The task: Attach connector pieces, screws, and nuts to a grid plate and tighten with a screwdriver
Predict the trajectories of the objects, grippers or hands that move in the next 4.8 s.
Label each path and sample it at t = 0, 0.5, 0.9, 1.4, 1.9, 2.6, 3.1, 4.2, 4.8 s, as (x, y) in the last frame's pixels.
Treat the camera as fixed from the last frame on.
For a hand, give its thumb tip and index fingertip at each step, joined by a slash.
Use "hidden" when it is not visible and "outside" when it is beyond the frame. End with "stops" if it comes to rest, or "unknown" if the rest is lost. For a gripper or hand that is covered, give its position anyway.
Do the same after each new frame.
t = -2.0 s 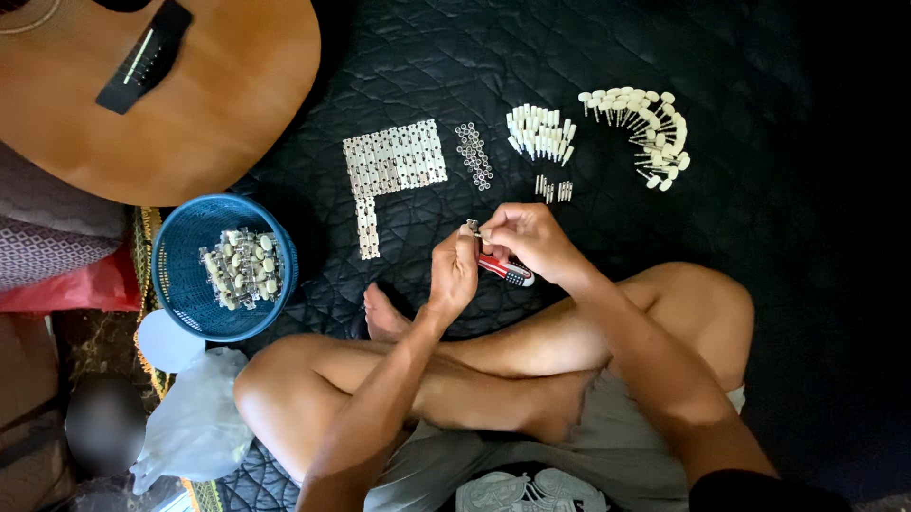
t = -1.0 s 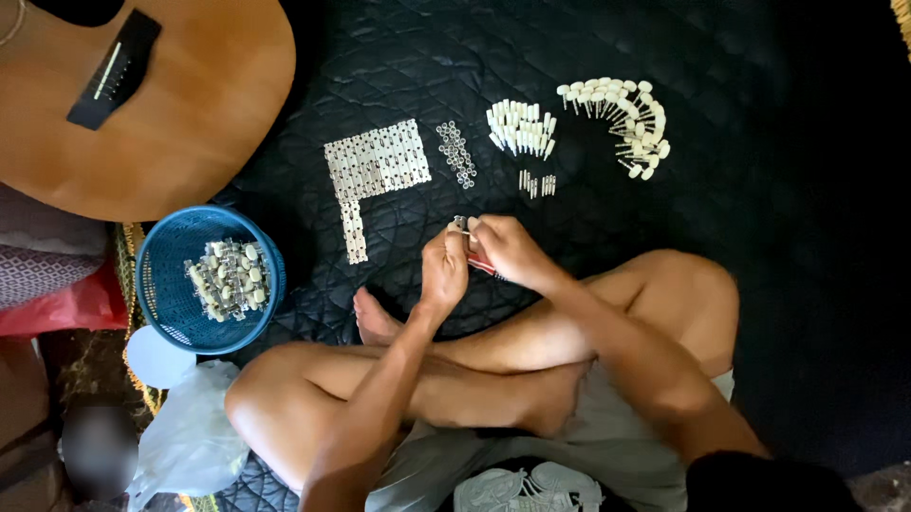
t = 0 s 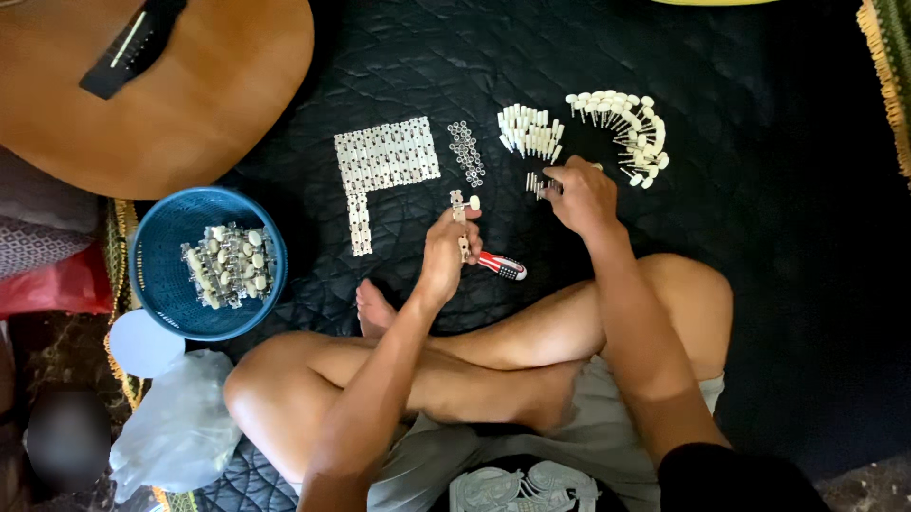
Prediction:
metal tuner mounting plate: (461, 225) (463, 225) (484, 230) (488, 236) (484, 244) (478, 232) (461, 222) (463, 227) (466, 229)
tuning key with white knob: (474, 203) (478, 207) (501, 218) (503, 226) (500, 232) (491, 224) (476, 218) stops
small metal post: hidden (540, 195) (495, 206) hidden hidden hidden hidden hidden hidden
small metal gear nut: hidden hidden hidden hidden hidden (475, 184) (472, 200) (466, 212) (467, 213)
left hand: (464, 226)/(479, 217) (466, 224)/(481, 218) (484, 225)/(494, 224) (489, 229)/(497, 227) (483, 239)/(497, 228) (477, 232)/(476, 212) (460, 227)/(461, 205) (461, 230)/(463, 204) (466, 227)/(469, 209)
right hand: (547, 193)/(545, 175) (546, 199)/(546, 193) (504, 208)/(495, 200) (487, 222)/(478, 214) (486, 226)/(479, 224) (478, 189)/(475, 186) (476, 202)/(475, 196) (473, 212)/(468, 210) (472, 216)/(467, 211)

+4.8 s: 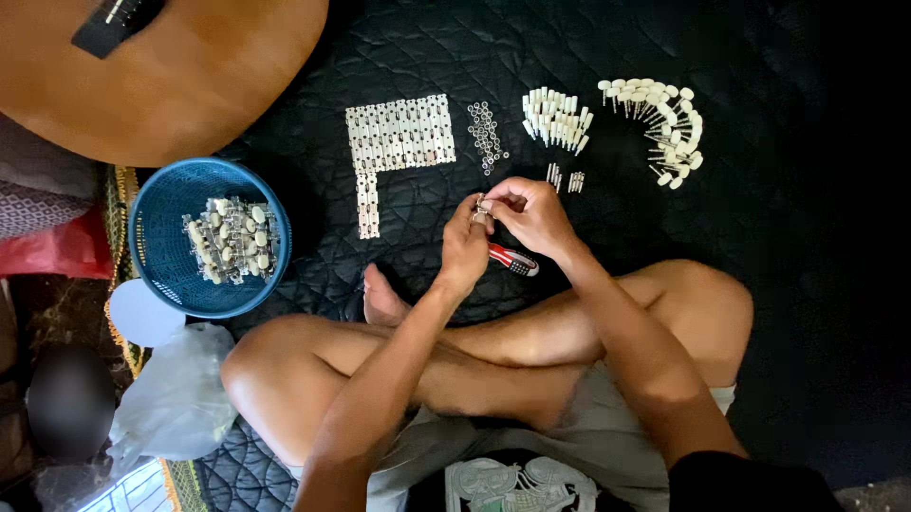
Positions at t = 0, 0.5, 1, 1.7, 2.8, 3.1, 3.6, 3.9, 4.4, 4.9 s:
metal tuner mounting plate: (478, 218) (477, 213) (455, 197) (456, 200) (459, 199) (459, 200) (459, 199) stops
stars-and-stripes screwdriver: (510, 257) (510, 257) (506, 226) (504, 210) (500, 208) (500, 208) (508, 212) (507, 209) stops
tuning key with white knob: (493, 210) (494, 209) (470, 193) (472, 196) (474, 196) (467, 197) (461, 194) stops
small metal gear nut: (481, 203) (478, 206) (456, 192) hidden hidden hidden hidden hidden hidden hidden
left hand: (479, 216)/(483, 197) (474, 215)/(483, 197) (455, 202)/(461, 184) (458, 204)/(462, 185) (455, 201)/(457, 182) (456, 210)/(447, 179) (452, 207)/(441, 175) (453, 205)/(441, 174) (455, 206)/(441, 174) (451, 203)/(433, 173)
right hand: (486, 206)/(481, 201) (509, 185)/(502, 187) (514, 239)/(511, 224) (510, 217)/(497, 200) (511, 215)/(497, 200) (510, 217)/(495, 205) (505, 224)/(517, 200) (513, 208)/(509, 204) (525, 204)/(516, 203) (517, 218)/(528, 189)

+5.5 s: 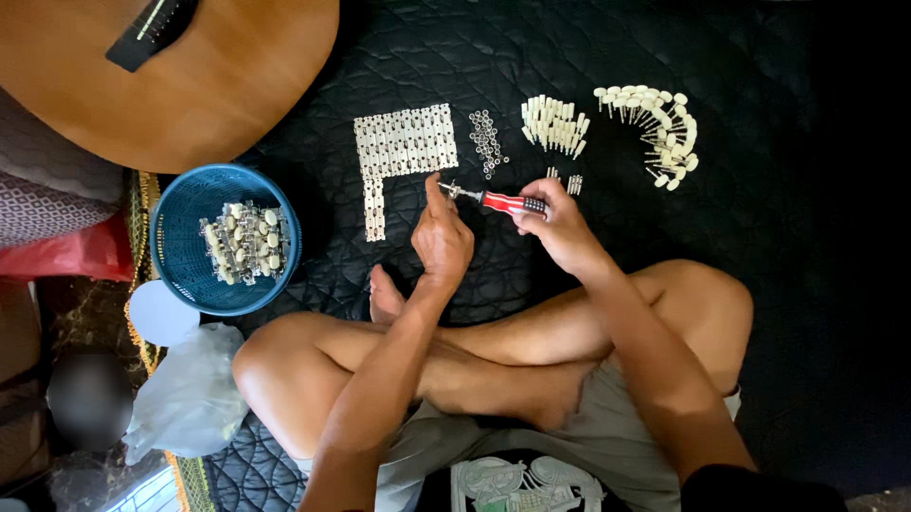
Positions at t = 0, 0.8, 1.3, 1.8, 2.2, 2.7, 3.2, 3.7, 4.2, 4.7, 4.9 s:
right hand: (516, 216)/(525, 193) (526, 194)/(513, 202) (515, 206)/(519, 198) (514, 207)/(517, 192) (514, 211)/(522, 193) (522, 194)/(517, 192) (525, 192)/(516, 204) (510, 212)/(521, 194) (521, 200)/(512, 197) (504, 212)/(514, 192) (511, 205)/(501, 213)

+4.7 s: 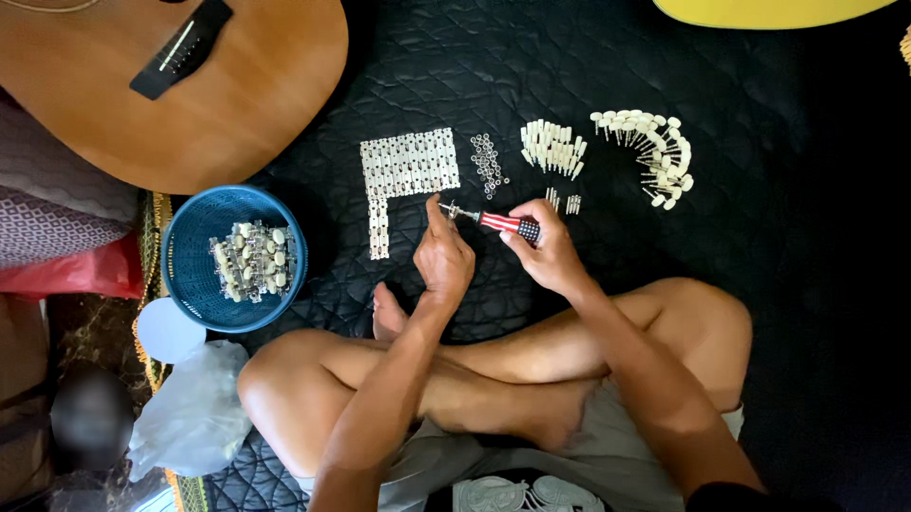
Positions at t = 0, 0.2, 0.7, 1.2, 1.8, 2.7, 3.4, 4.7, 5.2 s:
metal tuner mounting plate: (451, 215) (454, 217) (459, 219) (451, 228) (461, 227) (483, 219) (484, 224) (471, 226) (472, 224)
stars-and-stripes screwdriver: (504, 223) (503, 231) (511, 240) (524, 253) stops
tuning key with white knob: (453, 212) (455, 214) (460, 216) (462, 207) (472, 206) (499, 202) (503, 205) (486, 216) (486, 214)
tuning key with white knob: hidden hidden hidden hidden (657, 199) (531, 218) hidden (484, 240) (485, 238)
left hand: (450, 226)/(434, 196) (451, 227)/(437, 199) (456, 230)/(443, 199) (449, 221)/(447, 201) (459, 221)/(455, 207) (485, 232)/(486, 206) (486, 234)/(495, 215) (458, 231)/(474, 229) (465, 234)/(477, 236)
right hand: (504, 232)/(513, 212) (511, 224)/(502, 232) (513, 225)/(507, 245) (517, 261)/(520, 246) (661, 206)/(661, 199) (532, 217)/(524, 206) (505, 227)/(489, 225) (484, 246)/(479, 231) (488, 236)/(489, 245)

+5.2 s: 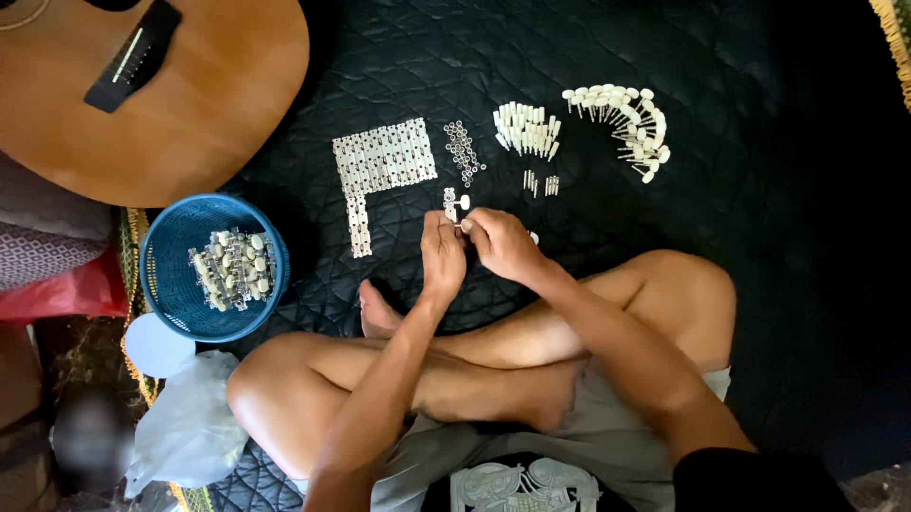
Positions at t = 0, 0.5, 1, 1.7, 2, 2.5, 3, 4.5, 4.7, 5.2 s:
metal tuner mounting plate: (451, 213) (460, 208) (465, 212) (475, 217) (478, 220) (474, 218) (436, 206) (445, 213) (448, 216) (456, 216)
tuning key with white knob: (464, 202) (468, 186) (469, 185) (482, 193) (484, 196) (478, 192) (442, 190) (443, 187) (448, 190) (459, 191)
tuning key with white knob: (464, 226) (473, 208) (479, 206) (491, 215) (494, 219) (489, 214) (451, 204) (456, 204) (461, 208) (469, 210)
small metal post: hidden hidden (539, 188) (484, 208) hidden hidden hidden hidden hidden hidden
small metal gear nut: hidden hidden hidden hidden hidden hidden (481, 169) (484, 189) (483, 186) (475, 186)
left hand: (444, 224)/(458, 225) (462, 223)/(463, 206) (470, 222)/(468, 204) (486, 228)/(479, 209) (488, 229)/(480, 211) (484, 227)/(482, 214) (440, 208)/(432, 198) (453, 219)/(442, 212) (455, 223)/(444, 214) (463, 222)/(454, 214)
right hand: (467, 224)/(469, 233) (539, 200)/(544, 181) (535, 201)/(539, 185) (489, 215)/(481, 211) (485, 216)/(477, 210) (516, 184)/(510, 178) (530, 175)/(519, 169) (486, 187)/(494, 192) (482, 183)/(483, 185) (479, 184)/(477, 188)

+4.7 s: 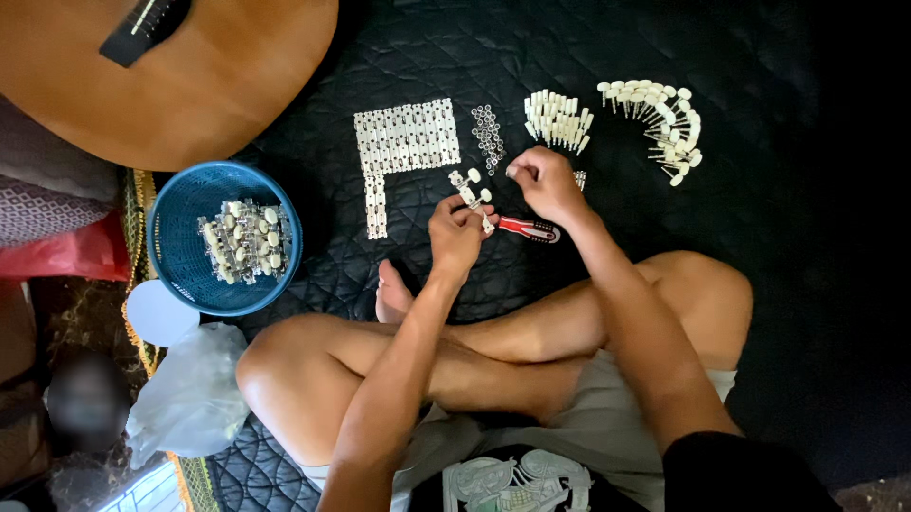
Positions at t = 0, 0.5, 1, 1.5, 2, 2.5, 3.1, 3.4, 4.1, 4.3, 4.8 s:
stars-and-stripes screwdriver: (525, 228) (525, 228) hidden hidden hidden hidden hidden hidden (515, 224) (525, 196) (511, 201)
tuning key with white knob: (474, 175) (485, 177) (489, 178) (490, 178) (491, 180) (490, 178) (491, 178) (491, 177) (463, 162) (459, 161) (466, 165)
tuning key with white knob: (485, 195) (493, 197) hidden hidden hidden hidden hidden hidden (475, 183) (469, 181) (477, 187)
small metal gear nut: (510, 174) (504, 173) (485, 198) (484, 201) (485, 202) (483, 201) (482, 201) (484, 200) (462, 191) stops
left hand: (478, 210)/(467, 200) (487, 210)/(477, 200) (484, 216)/(478, 205) (486, 216)/(480, 205) (488, 216)/(481, 208) (489, 215)/(482, 207) (489, 216)/(483, 207) (486, 218)/(480, 206) (468, 198)/(458, 191) (463, 197)/(455, 190) (471, 201)/(463, 194)
right hand: (509, 171)/(510, 173) (509, 172)/(506, 175) (492, 198)/(488, 198) (489, 199)/(488, 198) (489, 198)/(487, 199) (487, 199)/(484, 198) (488, 198)/(486, 195) (489, 196)/(486, 194) (520, 237)/(523, 219) (533, 214)/(531, 195) (519, 210)/(511, 195)

